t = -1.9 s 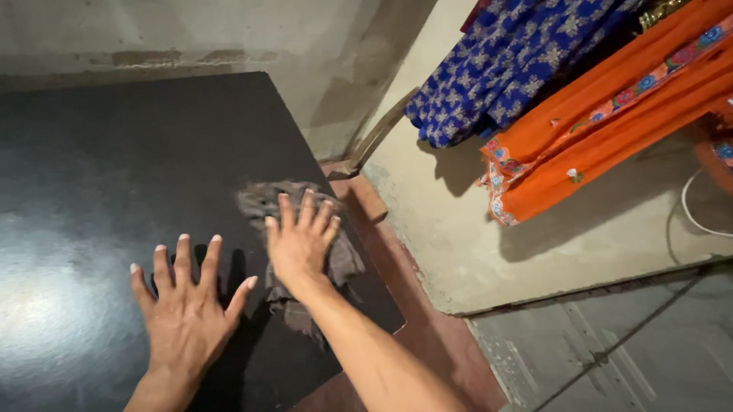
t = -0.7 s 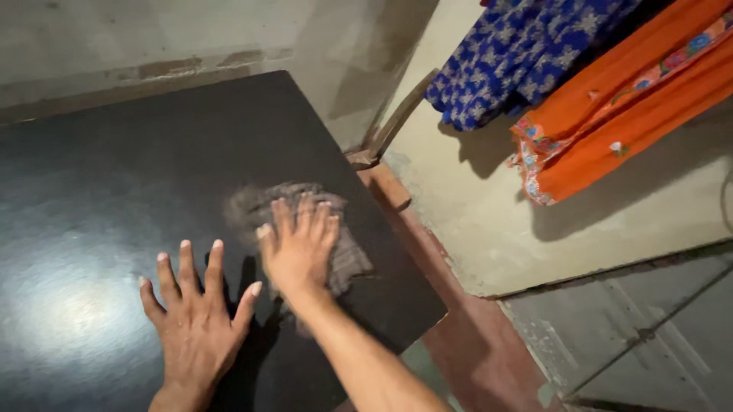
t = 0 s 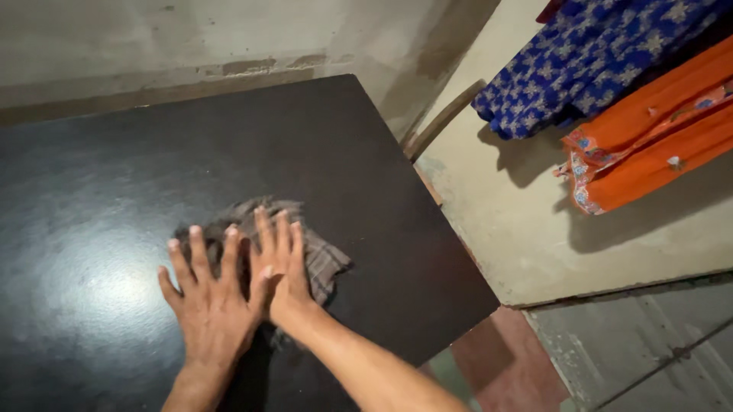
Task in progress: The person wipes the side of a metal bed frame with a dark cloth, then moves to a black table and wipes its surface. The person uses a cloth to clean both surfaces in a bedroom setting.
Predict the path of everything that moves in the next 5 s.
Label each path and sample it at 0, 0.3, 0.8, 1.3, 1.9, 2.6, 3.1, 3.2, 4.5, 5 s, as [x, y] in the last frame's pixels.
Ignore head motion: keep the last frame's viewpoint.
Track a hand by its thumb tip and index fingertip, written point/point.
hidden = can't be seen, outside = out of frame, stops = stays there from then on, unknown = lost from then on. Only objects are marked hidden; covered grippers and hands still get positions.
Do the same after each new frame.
dark gray checked cloth: [275, 257] [341, 276] [284, 294] [319, 232] [367, 238] [394, 241] [387, 229] [398, 242] [352, 169] [365, 164]
left hand: [265, 274]/[228, 233] [248, 270]/[210, 233] [242, 278]/[198, 244] [292, 266]/[256, 227] [343, 256]/[312, 220] [345, 228]/[312, 193] [340, 222]/[301, 187] [340, 221]/[300, 186] [331, 204]/[292, 167] [326, 203]/[292, 171]
right hand: [236, 272]/[241, 229] [306, 281]/[308, 243] [251, 326]/[251, 291] [291, 233]/[295, 200] [341, 248]/[336, 211] [357, 255]/[354, 217] [356, 247]/[347, 214] [370, 257]/[359, 224] [324, 160]/[334, 132] [338, 157]/[344, 130]

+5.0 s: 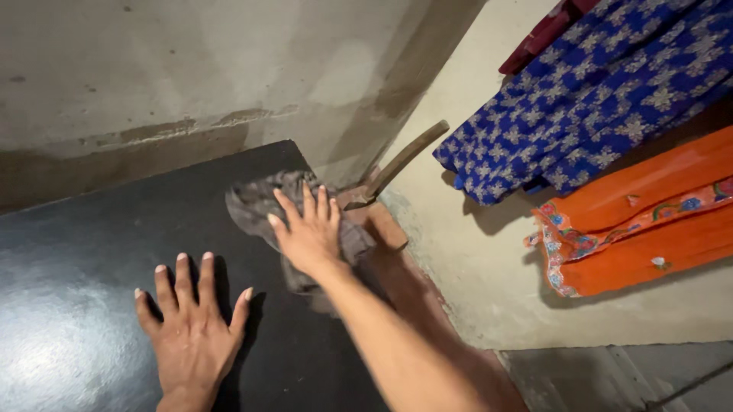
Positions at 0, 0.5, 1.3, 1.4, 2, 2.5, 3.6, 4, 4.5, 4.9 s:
dark gray checked cloth: [301, 229] [298, 235] [274, 197] [264, 215] [239, 212] [276, 222] [246, 293] [215, 327] [236, 305] [241, 319]
left hand: [245, 292]/[203, 256] [240, 295]/[193, 261] [233, 298]/[176, 271] [236, 296]/[179, 270] [239, 297]/[178, 269] [239, 301]/[171, 272] [138, 336]/[85, 301] [133, 338]/[77, 300] [141, 336]/[96, 293] [138, 333]/[88, 293]
right hand: [269, 224]/[275, 192] [270, 232]/[268, 203] [240, 185]/[257, 154] [226, 219]/[231, 178] [207, 212]/[207, 178] [236, 216]/[244, 184] [206, 304]/[205, 264] [170, 328]/[162, 279] [185, 303]/[169, 272] [190, 320]/[172, 295]

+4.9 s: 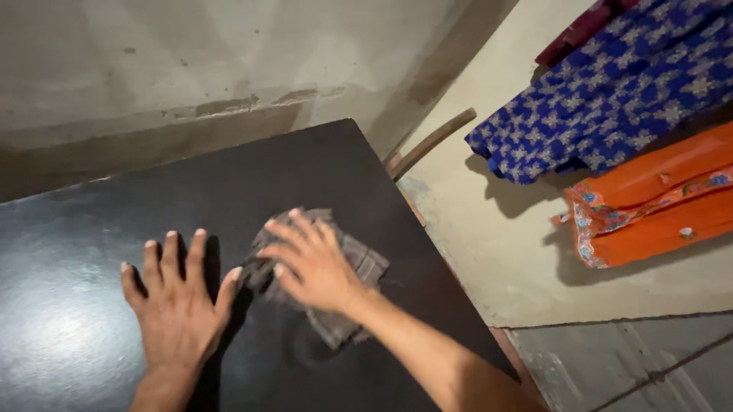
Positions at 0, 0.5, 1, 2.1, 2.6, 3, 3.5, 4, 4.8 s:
dark gray checked cloth: [318, 272] [304, 276] [283, 271] [296, 267] [334, 288] [335, 379] outside [242, 318] [249, 285]
left hand: [237, 274]/[198, 236] [238, 280]/[198, 242] [233, 248]/[186, 212] [241, 290]/[204, 248] [238, 335]/[207, 284] [239, 362]/[217, 303] [245, 368]/[222, 310] [183, 338]/[148, 294] [158, 329]/[117, 276]
right hand: [275, 269]/[261, 246] [263, 282]/[247, 256] [245, 285]/[229, 259] [259, 260]/[258, 226] [300, 262]/[306, 231] [299, 407]/[271, 386] outside/[255, 389] [190, 311]/[195, 266] [179, 276]/[195, 235]

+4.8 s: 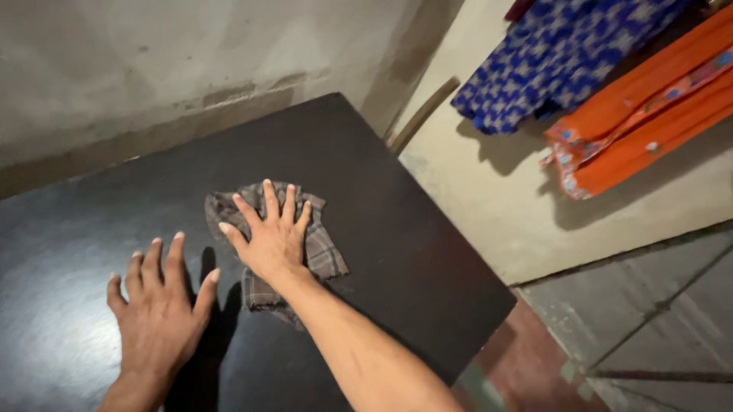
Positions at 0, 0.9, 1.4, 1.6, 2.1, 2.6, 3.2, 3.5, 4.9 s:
dark gray checked cloth: [278, 243] [261, 300] [208, 261] [265, 247] [247, 266] [246, 224] [253, 211] [286, 258] [282, 242]
left hand: [212, 279]/[172, 239] [206, 269]/[158, 226] [200, 266]/[157, 226] [198, 263]/[158, 225] [193, 254]/[152, 218] [199, 250]/[160, 204] [200, 248]/[151, 208] [192, 249]/[142, 210] [161, 303]/[121, 263]
right hand: [220, 239]/[227, 204] [210, 324]/[190, 291] [172, 264]/[151, 235] [230, 253]/[218, 234] [198, 283]/[184, 255] [199, 228]/[193, 199] [204, 201]/[199, 167] [247, 267]/[227, 248] [242, 253]/[227, 228]

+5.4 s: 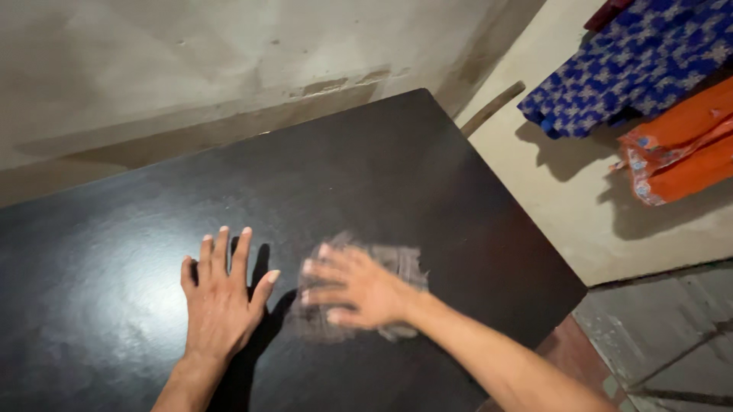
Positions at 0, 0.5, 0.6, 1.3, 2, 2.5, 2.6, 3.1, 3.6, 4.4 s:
dark gray checked cloth: [359, 288] [315, 332] [342, 294] [335, 220] [274, 252] [287, 245] [303, 222] [314, 236] [277, 263] [272, 238]
left hand: [271, 274]/[241, 232] [267, 276]/[241, 237] [265, 276]/[241, 238] [236, 272]/[193, 237] [231, 271]/[186, 235] [231, 277]/[191, 239] [230, 278]/[192, 241] [195, 280]/[156, 244] [185, 275]/[142, 242] [180, 279]/[128, 249]
right hand: [327, 315]/[305, 294] [280, 361]/[262, 337] [304, 316]/[284, 294] [297, 208]/[295, 180] [230, 267]/[216, 236] [248, 251]/[238, 221] [259, 222]/[249, 196] [277, 246]/[261, 222] [242, 279]/[224, 253] [240, 261]/[216, 242]

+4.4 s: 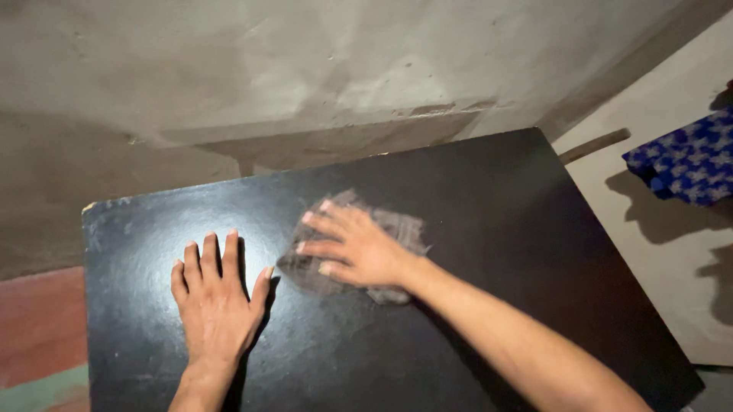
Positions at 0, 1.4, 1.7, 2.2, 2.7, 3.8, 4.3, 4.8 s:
dark gray checked cloth: [355, 248] [282, 241] [244, 236] [219, 229] [250, 219] [250, 271] [239, 273] [248, 253]
left hand: [267, 271]/[229, 233] [227, 277]/[174, 243] [225, 279]/[170, 243] [218, 283]/[162, 242] [220, 287]/[170, 246] [216, 294]/[162, 249] [212, 298]/[158, 254] [216, 311]/[154, 270]
right hand: [321, 265]/[303, 242] [227, 235]/[227, 203] [198, 256]/[179, 232] [176, 251]/[149, 226] [198, 204]/[202, 175] [195, 271]/[177, 244] [190, 278]/[174, 247] [204, 249]/[199, 217]

